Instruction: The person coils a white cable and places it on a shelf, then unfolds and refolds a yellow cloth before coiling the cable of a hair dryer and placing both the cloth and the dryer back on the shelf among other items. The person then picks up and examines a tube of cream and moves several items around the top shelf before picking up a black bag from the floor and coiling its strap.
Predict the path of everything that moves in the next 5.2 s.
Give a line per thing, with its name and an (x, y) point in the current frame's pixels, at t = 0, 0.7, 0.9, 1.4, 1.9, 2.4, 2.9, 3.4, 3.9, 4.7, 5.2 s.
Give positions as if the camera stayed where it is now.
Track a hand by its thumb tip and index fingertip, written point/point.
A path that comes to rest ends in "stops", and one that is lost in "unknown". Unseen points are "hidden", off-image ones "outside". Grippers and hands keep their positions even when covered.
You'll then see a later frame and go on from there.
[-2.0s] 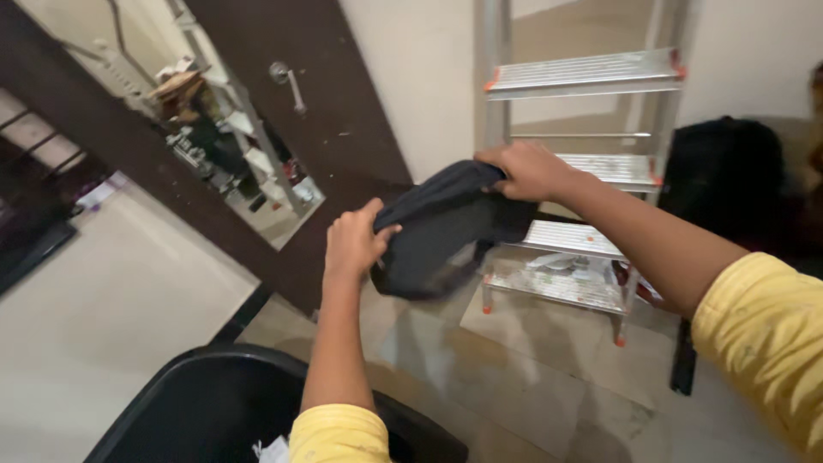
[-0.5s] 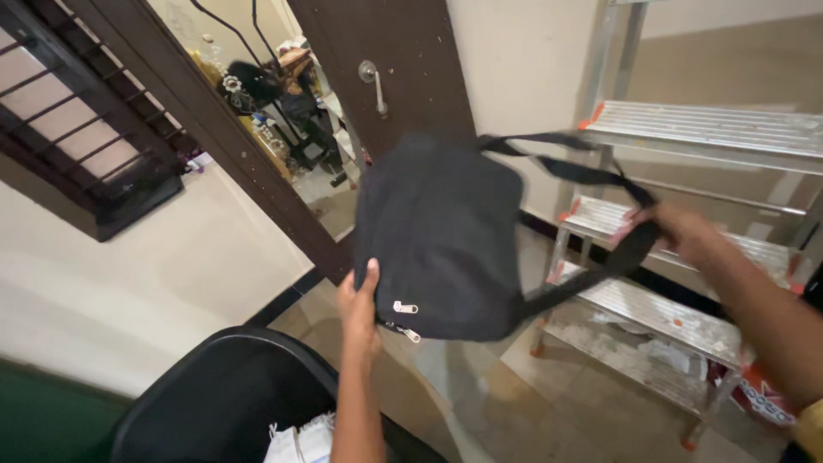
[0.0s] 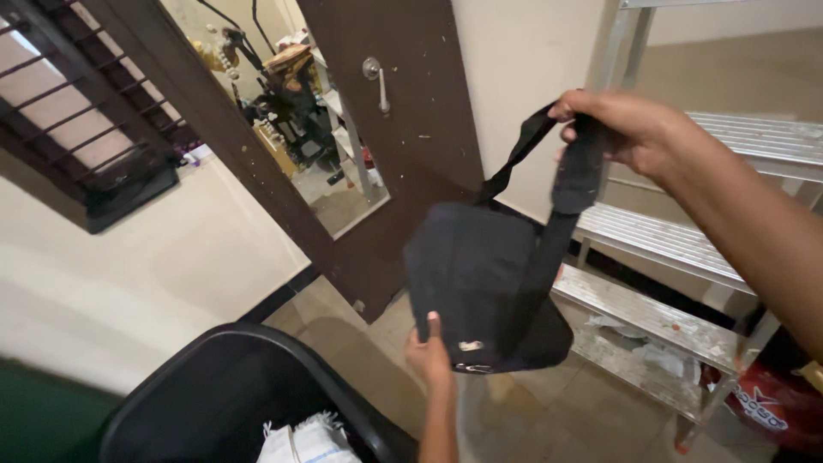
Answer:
black shoulder bag: (486, 289) (608, 376) (583, 385) (576, 369) (499, 342) (555, 382) (522, 335) (515, 333) (561, 387) (570, 328) (568, 350)
left hand: (435, 311)/(434, 319) (542, 375)/(531, 361) (525, 382)/(518, 378) (486, 341)/(518, 353) (463, 360)/(392, 300) (482, 350)/(459, 338) (491, 320)/(447, 290) (485, 213)/(470, 189) (531, 216)/(518, 199) (538, 226)/(525, 196) (509, 217)/(508, 195)
right hand: (559, 103)/(558, 117) (554, 135)/(547, 133) (585, 132)/(586, 128) (510, 148)/(485, 159) (514, 145)/(532, 145) (470, 203)/(459, 197) (504, 212)/(466, 183) (500, 212)/(482, 175) (545, 227)/(532, 196) (547, 218)/(542, 194) (547, 200)/(544, 193)

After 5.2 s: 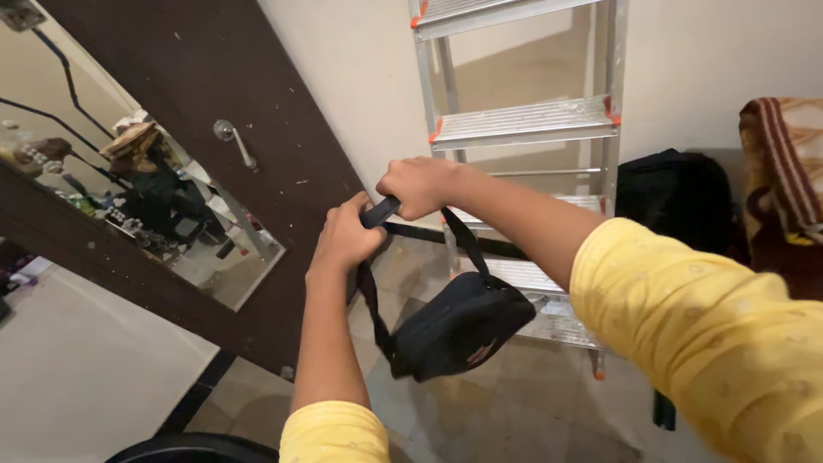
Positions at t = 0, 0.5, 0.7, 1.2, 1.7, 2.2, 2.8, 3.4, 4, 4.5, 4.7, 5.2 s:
black shoulder bag: (460, 327) (449, 319) (449, 309) (448, 317) (457, 321) (441, 334) (446, 331) (455, 311) (444, 282) (437, 344) (405, 334) (379, 243)
left hand: (376, 231)/(370, 213) (372, 232)/(362, 216) (370, 230)/(361, 213) (373, 235)/(369, 226) (389, 238)/(384, 222) (384, 215)/(369, 210) (385, 221)/(373, 214) (358, 194)/(344, 184) (326, 164)/(315, 165) (254, 195)/(254, 199) (240, 292)/(247, 297) (326, 349)/(326, 337)
right hand: (404, 208)/(401, 202) (401, 208)/(400, 202) (400, 206)/(401, 201) (410, 211)/(414, 207) (397, 219)/(397, 212) (406, 253)/(388, 230) (438, 263)/(438, 250) (470, 257)/(468, 246) (463, 236)/(473, 209) (450, 304)/(427, 305) (433, 260)/(422, 248) (425, 209)/(426, 206)

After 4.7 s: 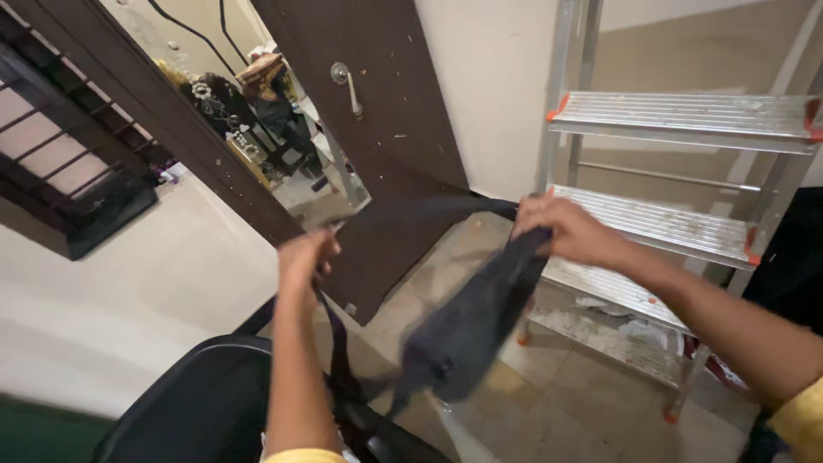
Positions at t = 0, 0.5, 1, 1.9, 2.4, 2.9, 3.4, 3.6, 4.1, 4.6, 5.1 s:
black shoulder bag: (473, 322) (468, 220) (550, 383) (487, 346) (564, 350) (576, 305) (505, 253) (466, 242) (387, 192) (376, 132) (373, 131)
left hand: (328, 238)/(332, 243) (391, 306)/(393, 294) (374, 234)/(374, 237) (487, 274)/(461, 224) (509, 271)/(495, 226) (516, 237)/(507, 218) (448, 192)/(440, 170) (410, 186)/(397, 161) (358, 143)/(345, 123) (338, 87)/(326, 76) (336, 73)/(331, 62)
right hand: (523, 254)/(513, 239) (530, 198)/(530, 194) (551, 329)/(527, 306) (490, 277)/(482, 237) (514, 233)/(520, 223) (546, 203)/(549, 189) (487, 186)/(487, 169) (450, 177)/(451, 162) (399, 133)/(398, 124) (369, 74)/(361, 65) (373, 74)/(372, 73)

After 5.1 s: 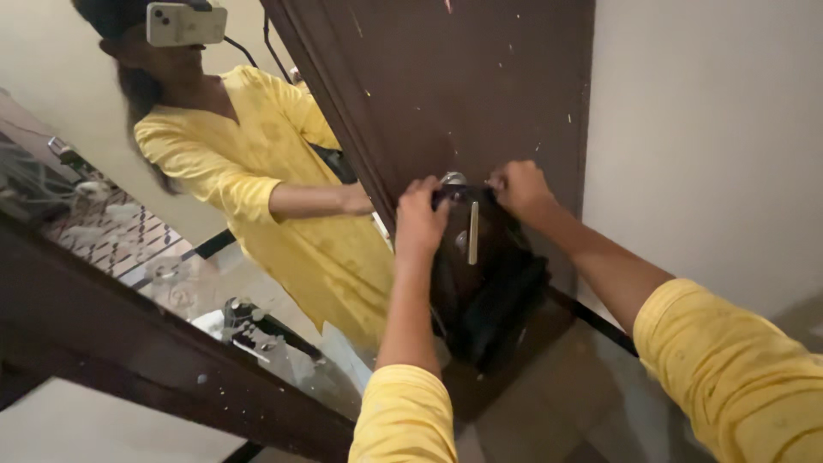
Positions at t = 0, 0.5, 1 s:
black shoulder bag: (499, 309) (490, 310) (515, 325)
left hand: (445, 201)/(439, 182) (466, 209)/(448, 182) (474, 223)/(463, 197)
right hand: (499, 186)/(497, 182) (487, 204)/(487, 172) (481, 240)/(465, 202)

